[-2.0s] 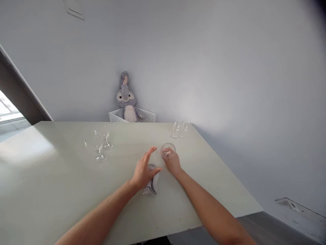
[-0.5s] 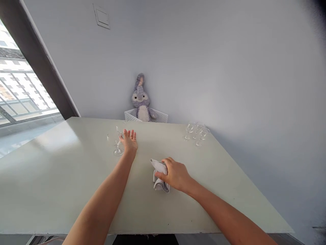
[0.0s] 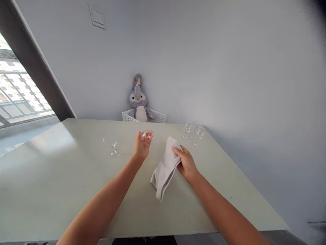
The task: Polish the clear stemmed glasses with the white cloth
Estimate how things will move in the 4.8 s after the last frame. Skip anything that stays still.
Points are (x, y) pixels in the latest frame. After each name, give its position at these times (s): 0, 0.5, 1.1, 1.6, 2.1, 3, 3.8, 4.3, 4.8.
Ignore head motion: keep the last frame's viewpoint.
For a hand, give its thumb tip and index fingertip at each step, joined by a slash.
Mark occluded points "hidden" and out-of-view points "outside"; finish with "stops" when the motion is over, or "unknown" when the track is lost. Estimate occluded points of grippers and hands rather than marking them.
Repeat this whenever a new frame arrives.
white cloth: (166, 169) (161, 166) (164, 159) (162, 160) (172, 162) (176, 154) (167, 158) (159, 165) (162, 176)
clear stemmed glass: (147, 137) (152, 147) (158, 150) (158, 151) (167, 153) (172, 156) (159, 150) (150, 142) (171, 152)
left hand: (138, 132)/(143, 134) (157, 146)/(157, 145) (163, 151)/(165, 145) (159, 148)/(162, 145) (159, 153)/(162, 150) (164, 159)/(166, 155) (161, 149)/(157, 140) (154, 144)/(143, 135) (172, 164)/(163, 145)
right hand: (174, 148)/(173, 149) (162, 163)/(158, 152) (164, 162)/(163, 157) (162, 165)/(160, 158) (173, 159)/(170, 158) (177, 147)/(173, 150) (166, 156)/(165, 157) (161, 165)/(158, 166) (169, 155)/(168, 154)

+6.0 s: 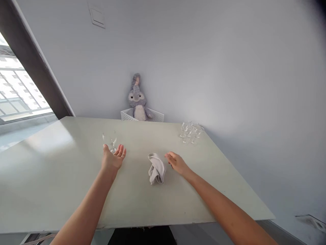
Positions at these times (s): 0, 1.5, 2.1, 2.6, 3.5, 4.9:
white cloth: (156, 169) (158, 158) (159, 157) (159, 161) (168, 159) (155, 164)
clear stemmed glass: (111, 142) (152, 149) (151, 149) (151, 149) (158, 154) (154, 146)
left hand: (106, 144)/(109, 149) (157, 151)/(158, 147) (155, 151)/(158, 144) (156, 151)/(158, 144) (155, 158)/(157, 149) (156, 149)/(152, 139)
right hand: (166, 155)/(166, 159) (156, 161)/(155, 159) (160, 156)/(157, 158) (162, 153)/(157, 155) (168, 160)/(166, 161) (159, 155)/(155, 160)

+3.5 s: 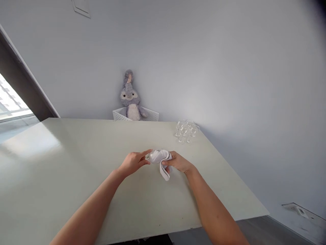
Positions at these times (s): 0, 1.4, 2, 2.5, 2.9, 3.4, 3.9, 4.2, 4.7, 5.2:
white cloth: (163, 163) (150, 169) (145, 165) (155, 160) (142, 174) (150, 186) (150, 186) (150, 186) (152, 181) (150, 181)
clear stemmed glass: (152, 157) (148, 149) (135, 147) (137, 143) (131, 140) (148, 154) (184, 137) (191, 137) stops
left hand: (149, 161)/(152, 151) (150, 152)/(146, 141) (139, 146)/(134, 142) (137, 144)/(139, 141) (133, 143)/(123, 134) (153, 161)/(143, 145) (155, 161)/(154, 150) (156, 162)/(156, 154) (152, 158)/(155, 153) (150, 165)/(155, 153)
right hand: (163, 163)/(161, 164) (154, 159)/(150, 163) (147, 171)/(144, 165) (155, 157)/(153, 157) (144, 169)/(141, 175) (155, 161)/(155, 153) (179, 144)/(178, 145) (187, 143)/(186, 146) (187, 144)/(187, 146) (165, 174)/(166, 184)

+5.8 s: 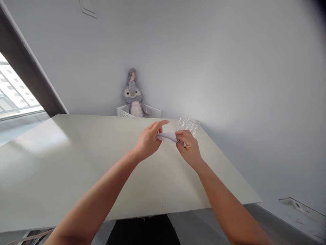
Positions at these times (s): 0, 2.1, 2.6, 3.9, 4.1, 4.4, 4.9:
white cloth: (168, 137) (97, 173) (185, 163) (169, 179) stops
clear stemmed glass: (190, 132) (190, 132) (190, 132) (189, 135) (188, 135) (181, 135) (158, 136)
left hand: (157, 138)/(167, 124) (124, 208)/(131, 205) (126, 207)/(133, 199) (136, 161)/(135, 154) (137, 161)/(137, 151) (140, 157)/(138, 149) (144, 148)/(142, 143)
right hand: (180, 142)/(172, 142) (93, 188)/(92, 172) (180, 171)/(180, 160) (185, 142)/(188, 137) (185, 142)/(188, 137) (176, 143)/(176, 138) (181, 138)/(187, 131)

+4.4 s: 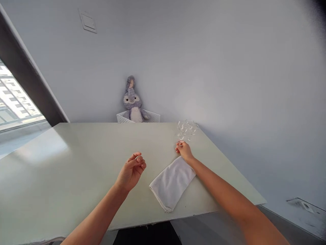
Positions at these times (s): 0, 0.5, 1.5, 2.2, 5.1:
clear stemmed glass: hidden (186, 134) (127, 138) (118, 140) (118, 140)
clear stemmed glass: (181, 138) (159, 141) (110, 140) (104, 139) (104, 139)
left hand: (141, 162)/(139, 154) (145, 154)/(143, 148) (116, 148)/(114, 144) (113, 145)/(107, 142) unknown
right hand: (177, 146)/(177, 142) (182, 141)/(186, 134) (127, 146)/(129, 137) (177, 129)/(177, 129) (184, 131)/(186, 129)

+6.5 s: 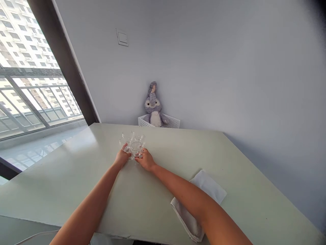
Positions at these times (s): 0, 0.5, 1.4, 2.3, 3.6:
white cloth: (198, 204) (198, 204) (166, 153) (226, 160) (185, 207)
left hand: (131, 155)/(128, 145) (132, 150)/(129, 141) (146, 178)/(154, 172) (150, 178)/(153, 164) (129, 148)/(134, 149)
right hand: (135, 160)/(135, 156) (137, 160)/(138, 151) (158, 156)/(164, 145) (215, 157)/(220, 152) (178, 190)/(172, 193)

